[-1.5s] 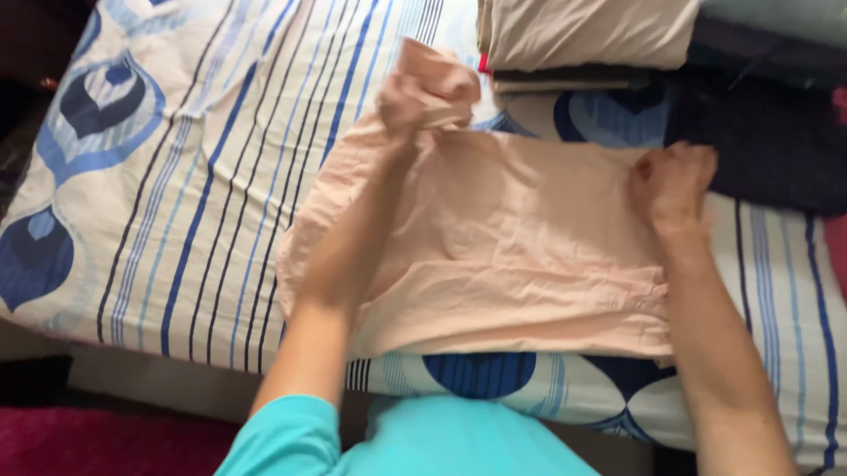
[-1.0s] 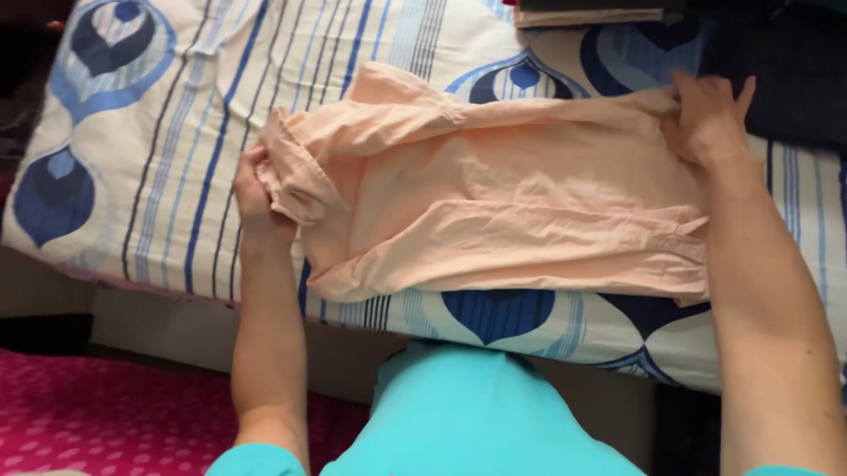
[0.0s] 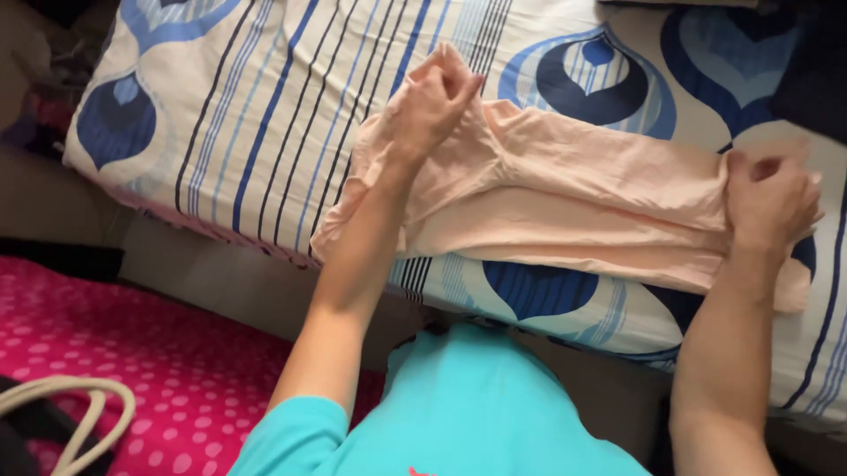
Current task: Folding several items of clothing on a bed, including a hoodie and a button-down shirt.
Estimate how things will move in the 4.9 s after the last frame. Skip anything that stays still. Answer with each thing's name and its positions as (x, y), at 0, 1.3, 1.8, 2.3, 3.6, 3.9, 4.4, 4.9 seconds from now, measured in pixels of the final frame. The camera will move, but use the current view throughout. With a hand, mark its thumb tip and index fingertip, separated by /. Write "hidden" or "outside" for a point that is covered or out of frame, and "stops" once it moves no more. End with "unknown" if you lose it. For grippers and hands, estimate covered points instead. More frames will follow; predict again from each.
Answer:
peach button-down shirt: (543, 205) (548, 199) (513, 195) (518, 195) (532, 189) (532, 188) (509, 189) (511, 192)
left hand: (479, 80)/(456, 92) (362, 163)/(327, 132) (357, 235)/(329, 224) (295, 248)/(308, 233) (278, 258)/(259, 241) (235, 257)/(237, 243) (214, 261)/(235, 244) (183, 233)/(200, 252)
right hand: (743, 162)/(768, 161) (523, 187)/(520, 172) (364, 251)/(353, 236) (389, 218)/(372, 194) (400, 203)/(385, 178) (401, 204)/(388, 180) (331, 254)/(311, 208) (336, 262)/(315, 204)

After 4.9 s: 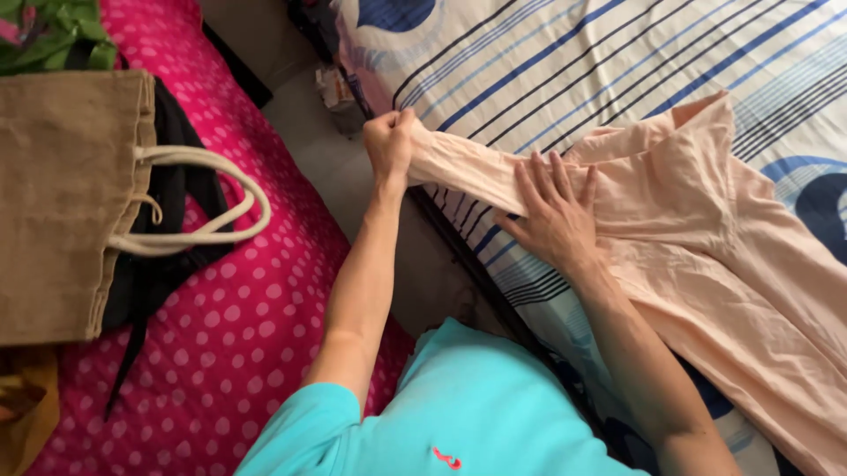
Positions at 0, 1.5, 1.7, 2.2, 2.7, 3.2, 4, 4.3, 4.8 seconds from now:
peach button-down shirt: (721, 271) (739, 313) (737, 313) (750, 320) (752, 320) (747, 329) (735, 303) (717, 289) (722, 327)
left hand: (404, 111)/(400, 135) (724, 262)/(780, 235) (763, 275)/(819, 277) (781, 288)/(788, 292) (780, 310)/(794, 316) (797, 286)/(823, 237) outside outside outside
right hand: (498, 219)/(521, 162) outside outside outside outside outside outside outside outside

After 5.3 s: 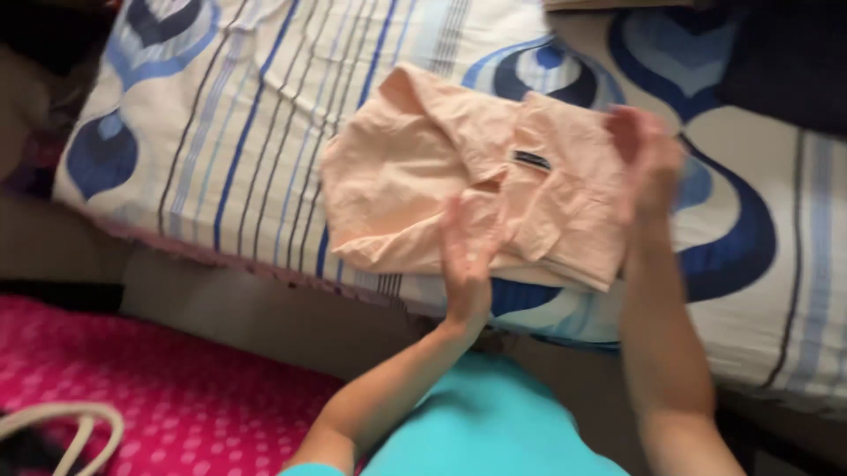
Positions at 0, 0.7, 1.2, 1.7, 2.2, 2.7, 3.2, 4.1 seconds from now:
peach button-down shirt: (476, 185) (473, 176) (471, 165) (468, 173) (472, 172) (467, 178) (471, 178) (412, 166)
left hand: (487, 236)/(442, 193) (504, 217)/(497, 217) (483, 181)/(486, 177) (471, 199)/(463, 176) (505, 247)/(487, 193) (560, 262)/(557, 206) (597, 309)/(620, 238) (414, 221)/(430, 223)
right hand: (652, 120)/(626, 112) (552, 225)/(563, 203) (556, 236)/(561, 227) (547, 265)/(555, 250) (585, 279)/(552, 240) (552, 171)/(553, 136) (593, 145)/(591, 111) (443, 36)/(447, 43)

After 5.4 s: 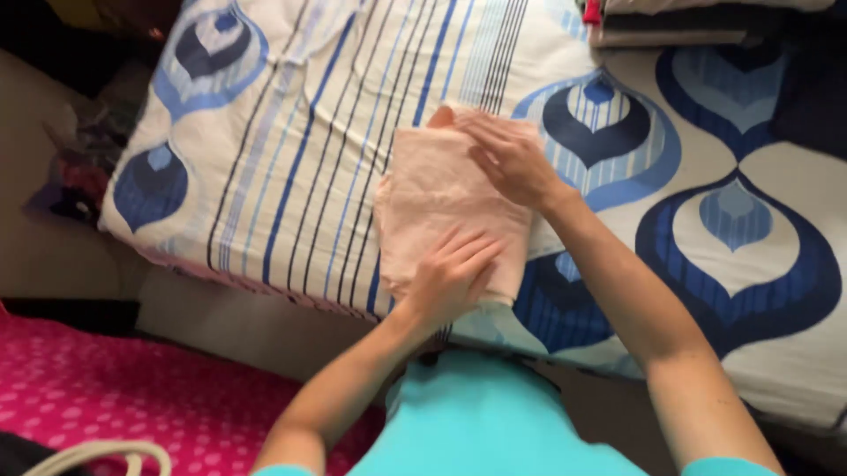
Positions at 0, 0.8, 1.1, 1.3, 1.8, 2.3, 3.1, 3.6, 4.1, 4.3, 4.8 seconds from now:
peach button-down shirt: (457, 209) (464, 198) (466, 211) (466, 208) (610, 85) (574, 194) (575, 183) stops
left hand: (494, 269)/(502, 245) (503, 223)/(542, 214) (515, 189)/(545, 190) (503, 149)/(511, 141) (526, 127)/(535, 128) (521, 192)/(526, 158) (562, 147)/(575, 122) (522, 133)/(510, 100) (556, 187)/(557, 166) (553, 192)/(576, 145) (538, 244)/(536, 229)
right hand: (473, 142)/(471, 112) (531, 192)/(546, 163) (507, 259)/(547, 212) (522, 248)/(541, 205) (680, 179)/(676, 161) (618, 238)/(626, 216) (557, 191)/(565, 195) (559, 177)/(573, 179) (595, 154)/(587, 158) (574, 195)/(571, 182) (555, 247)/(544, 231)

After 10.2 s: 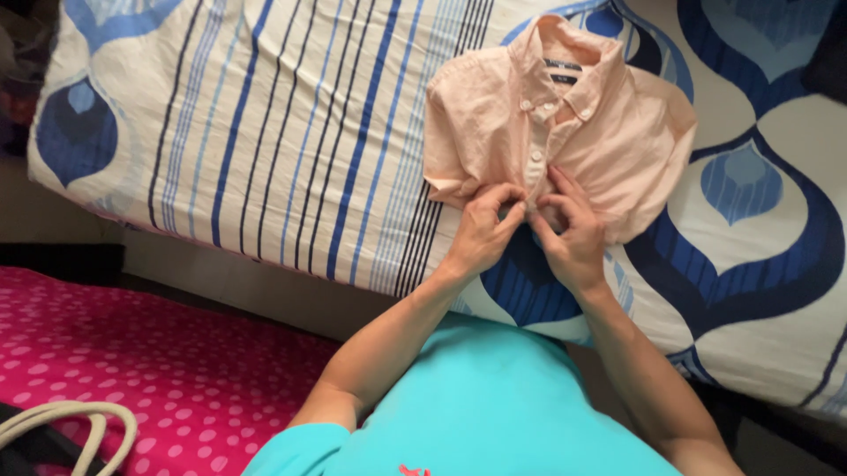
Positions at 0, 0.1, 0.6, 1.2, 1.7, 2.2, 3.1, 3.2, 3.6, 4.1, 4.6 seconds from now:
left hand: (524, 204)/(525, 196) (523, 202)/(526, 193) (523, 204)/(527, 198) (528, 208)/(531, 194) (531, 212)/(528, 197) (526, 202)/(530, 195) (521, 208)/(537, 191) (522, 209)/(538, 191) (522, 208)/(531, 192) (524, 211)/(531, 198) (537, 147)/(526, 132)
right hand: (530, 215)/(538, 201) (532, 213)/(539, 203) (535, 206)/(540, 200) (537, 206)/(541, 202) (537, 201)/(542, 193) (538, 203)/(542, 187) (537, 207)/(545, 197) (536, 207)/(544, 197) (538, 204)/(545, 195) (540, 214)/(543, 193) (573, 149)/(571, 135)

